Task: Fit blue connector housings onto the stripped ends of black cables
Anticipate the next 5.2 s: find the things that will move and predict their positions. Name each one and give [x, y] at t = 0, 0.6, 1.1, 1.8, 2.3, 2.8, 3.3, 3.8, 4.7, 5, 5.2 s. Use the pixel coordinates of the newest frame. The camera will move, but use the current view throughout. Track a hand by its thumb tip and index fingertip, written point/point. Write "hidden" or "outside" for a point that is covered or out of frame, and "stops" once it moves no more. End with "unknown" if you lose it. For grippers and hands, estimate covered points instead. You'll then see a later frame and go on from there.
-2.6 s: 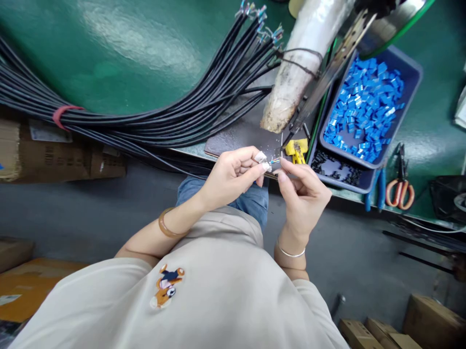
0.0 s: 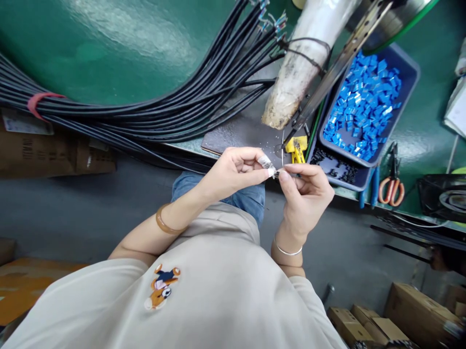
black cable with stripped end: [172, 163] [171, 162] [169, 163] [169, 163] [184, 170] [147, 165] [164, 170] [173, 169] [179, 161] stops
blue connector housing: hidden hidden hidden hidden hidden hidden hidden [278, 165] [282, 150] stops
thin silver solder wire: [282, 151] [283, 151] [288, 151] [290, 146] [332, 169] [316, 171] [301, 172] [287, 174] [287, 160] stops
left hand: [277, 174]/[267, 174] [280, 177]/[269, 175] [270, 182]/[263, 181] [268, 182]/[263, 184] [257, 232]/[259, 236] [245, 167]/[245, 165] [269, 171]/[263, 166] [276, 168]/[267, 168] [278, 156]/[270, 161] [279, 152]/[272, 160] [278, 151]/[272, 158]
right hand: [280, 171]/[285, 169] [280, 171]/[283, 170] [283, 174]/[282, 171] [285, 176]/[287, 171] [339, 203]/[347, 191] [359, 131]/[358, 135] [359, 145]/[365, 153] [287, 178]/[288, 179] [290, 167]/[291, 175] [290, 165]/[291, 171] [290, 166]/[291, 170]

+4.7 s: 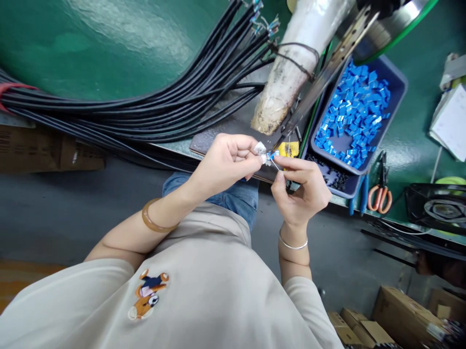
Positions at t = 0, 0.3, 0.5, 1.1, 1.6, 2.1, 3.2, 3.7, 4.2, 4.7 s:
blue connector housing: [272, 156] [273, 154] [274, 154] [275, 154] [276, 154] [276, 155] [268, 166] [272, 161] [274, 158] [281, 168]
left hand: [267, 162]/[259, 167] [268, 158]/[260, 166] [267, 157]/[260, 164] [264, 161]/[261, 164] [267, 159]/[262, 163] [268, 163]/[262, 165] [264, 171]/[260, 176] [265, 165]/[266, 168] [266, 163]/[267, 165] [267, 175]/[261, 171]
right hand: [279, 173]/[280, 181] [280, 172]/[280, 178] [279, 173]/[280, 177] [277, 170]/[279, 176] [278, 170]/[279, 176] [277, 168]/[277, 172] [273, 172]/[271, 174] [276, 170]/[276, 173] [275, 167]/[274, 171] [286, 171]/[288, 175]

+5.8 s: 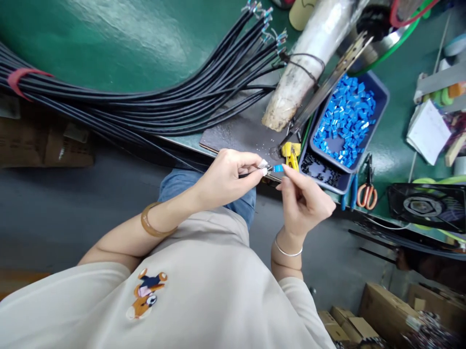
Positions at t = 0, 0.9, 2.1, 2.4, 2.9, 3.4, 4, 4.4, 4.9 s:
black cable with stripped end: [172, 156] [176, 154] [176, 150] [176, 148] [178, 147] [178, 146] [175, 148] [174, 149] [170, 150]
blue connector housing: [278, 169] [276, 173] [278, 155] [281, 151] [280, 151] [281, 150] [284, 148] [281, 154] [280, 163]
thin silver solder wire: hidden hidden [278, 162] [281, 158] [280, 158] [280, 158] [280, 156] [281, 160] [288, 160]
left hand: [265, 173]/[261, 182] [263, 175]/[259, 183] [271, 161]/[262, 165] [272, 156]/[267, 161] [270, 155]/[266, 159] [272, 155]/[268, 159] [273, 154]/[268, 158] [273, 158]/[267, 160] [270, 171]/[268, 173]
right hand: [285, 179]/[284, 166] [279, 178]/[275, 169] [277, 170]/[279, 170] [282, 165]/[285, 167] [279, 166]/[282, 169] [280, 165]/[281, 169] [282, 163]/[281, 165] [280, 167]/[282, 168] [273, 170]/[274, 169]

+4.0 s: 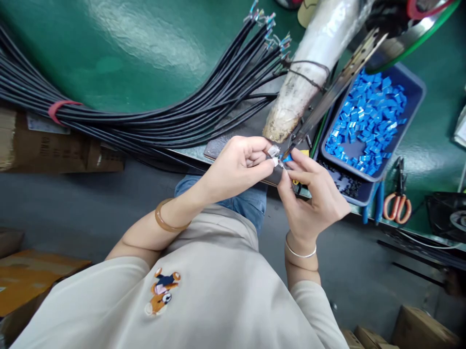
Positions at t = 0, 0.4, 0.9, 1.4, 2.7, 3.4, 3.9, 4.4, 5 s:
black cable with stripped end: hidden hidden hidden hidden hidden hidden hidden [159, 136] [141, 163]
blue connector housing: [287, 160] [284, 165] [284, 174] [282, 172] [284, 166] [282, 167] hidden hidden hidden
thin silver solder wire: [283, 168] [285, 172] [292, 172] [299, 172] [284, 170] [282, 174] [319, 174] [342, 145] [359, 123]
left hand: [275, 166]/[269, 171] [275, 170]/[270, 171] [273, 183]/[271, 185] [274, 175]/[266, 182] [282, 170]/[271, 176] [280, 170]/[270, 177] [255, 208]/[256, 207] [218, 114]/[219, 111] [221, 207]/[219, 205]
right hand: [286, 175]/[283, 177] [284, 179]/[285, 180] [276, 182]/[278, 181] [328, 191]/[347, 181] [285, 177]/[286, 179] [280, 179]/[282, 185] [382, 196]/[368, 199] unknown

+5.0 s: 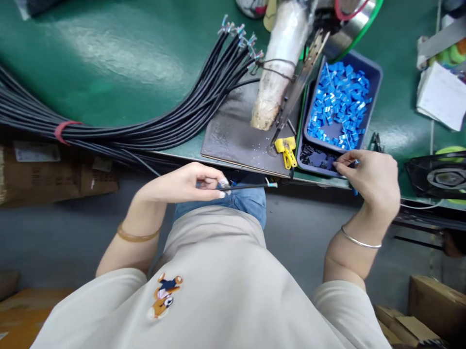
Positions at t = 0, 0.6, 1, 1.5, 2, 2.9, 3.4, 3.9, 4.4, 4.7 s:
black cable with stripped end: [146, 166] [172, 172] [171, 170] [169, 167] [165, 167] [170, 166] [170, 168] [174, 169] [149, 174] [147, 177]
thin silver solder wire: [333, 107] [284, 154] [268, 146] [265, 146] [274, 152] [268, 146] [276, 148] [306, 159] hidden hidden
left hand: [224, 197]/[222, 196] [269, 171]/[264, 178] [268, 173]/[261, 176] [267, 170]/[261, 176] [263, 164]/[258, 170] [268, 169]/[271, 170] [268, 175]/[262, 178] [257, 211]/[257, 223] [216, 164]/[213, 163] [241, 168]/[244, 156]
right hand: [332, 166]/[337, 164] [292, 171]/[292, 168] [271, 167]/[269, 166] [268, 165]/[269, 170] [283, 164]/[285, 158] [274, 163]/[275, 167] [277, 171]/[278, 169] [334, 187]/[343, 173] [336, 122]/[342, 125] [329, 125]/[335, 124]

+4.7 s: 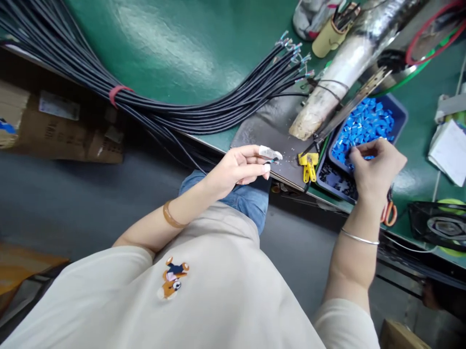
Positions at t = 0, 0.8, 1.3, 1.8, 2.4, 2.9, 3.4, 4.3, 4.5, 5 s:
black cable with stripped end: [186, 155] [211, 157] [210, 154] [210, 150] [209, 151] [207, 152] [206, 152] [211, 151] [212, 151] [216, 150]
blue connector housing: hidden [313, 171] [307, 168] [313, 166] [296, 165] [296, 165] [294, 167] [307, 169] [308, 165] [302, 160]
left hand: [275, 169]/[276, 159] [298, 167]/[287, 167] [295, 167]/[286, 169] [294, 169]/[290, 169] [294, 178]/[291, 176] [294, 178]/[287, 177] [292, 179]/[286, 178] [298, 171]/[289, 168] [297, 171]/[289, 168] [295, 165]/[291, 169]
right hand: [351, 151]/[357, 152] [315, 178]/[318, 178] [308, 176]/[311, 176] [313, 174]/[316, 175] [294, 176]/[298, 174] [292, 179]/[296, 177] [292, 181]/[295, 179] [306, 180]/[311, 178] [306, 177]/[310, 175] [302, 175]/[305, 177]

